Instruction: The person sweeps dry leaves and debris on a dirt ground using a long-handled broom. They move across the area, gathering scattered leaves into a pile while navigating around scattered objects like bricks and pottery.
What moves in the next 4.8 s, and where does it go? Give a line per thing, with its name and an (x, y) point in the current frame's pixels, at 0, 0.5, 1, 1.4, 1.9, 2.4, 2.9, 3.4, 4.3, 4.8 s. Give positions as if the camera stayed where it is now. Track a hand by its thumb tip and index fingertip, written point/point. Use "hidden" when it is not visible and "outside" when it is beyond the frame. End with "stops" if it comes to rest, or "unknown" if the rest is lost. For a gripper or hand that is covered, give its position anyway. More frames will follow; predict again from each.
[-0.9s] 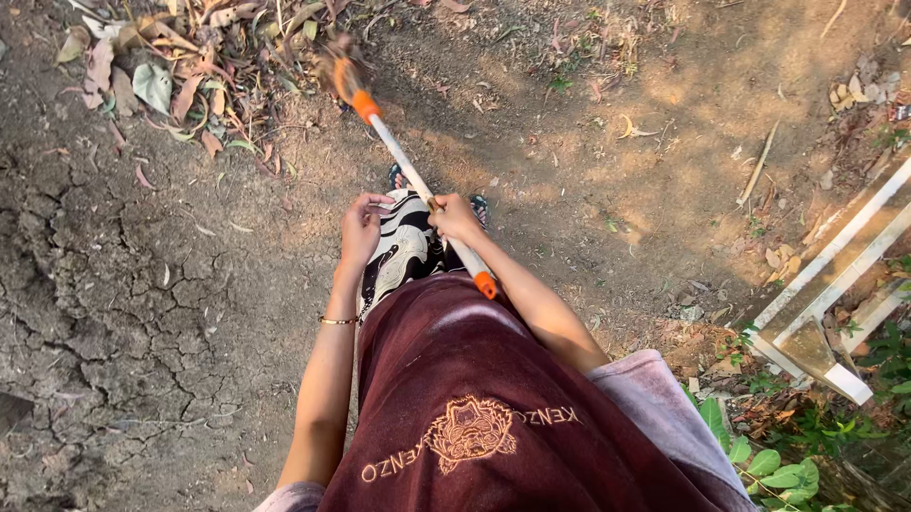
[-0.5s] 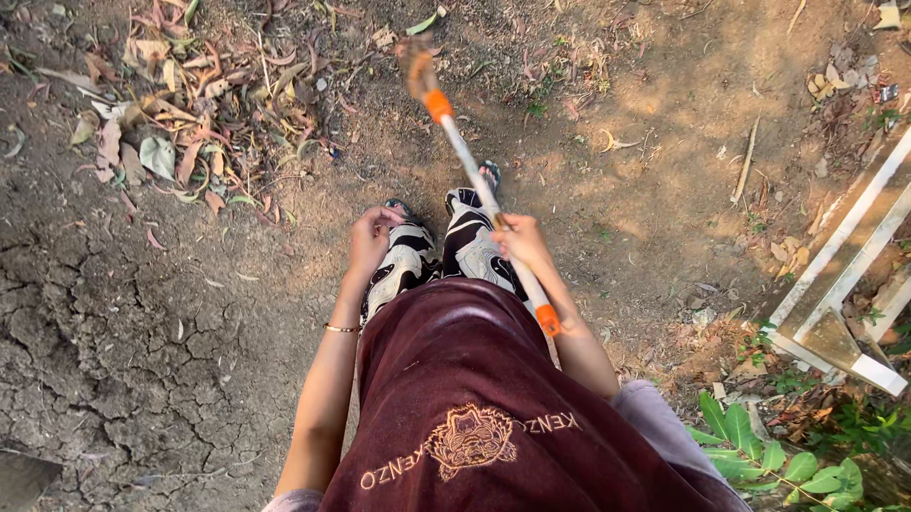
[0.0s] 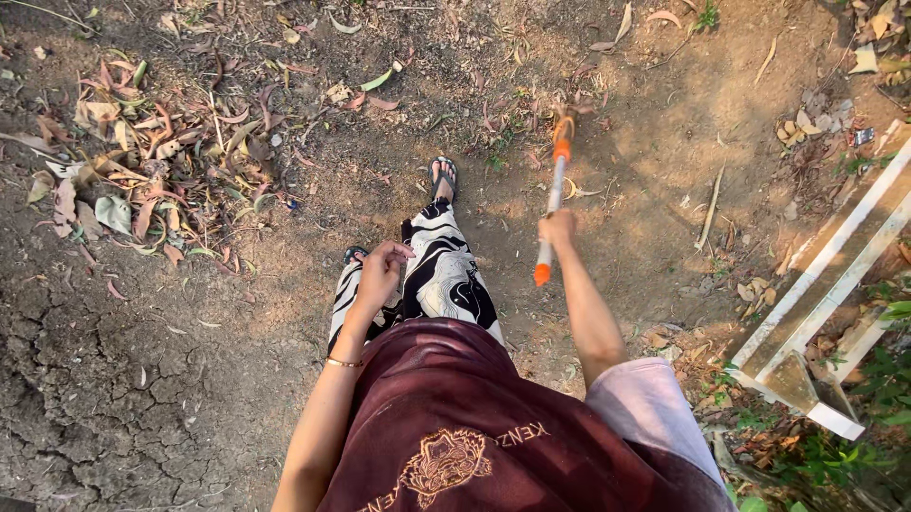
broom with white and orange handle: (557, 185) (519, 146) (420, 137) (426, 110) (373, 96) outside outside outside outside outside
left hand: (393, 263)/(409, 255) (427, 208)/(441, 196) (384, 243)/(393, 229) (358, 205)/(368, 193) (327, 200)/(337, 187) (319, 82)/(324, 66) outside outside outside outside
right hand: (542, 219)/(542, 222) (549, 209)/(548, 196) (440, 179)/(441, 176) (464, 169)/(462, 152) (402, 139)/(402, 139) outside outside outside outside outside

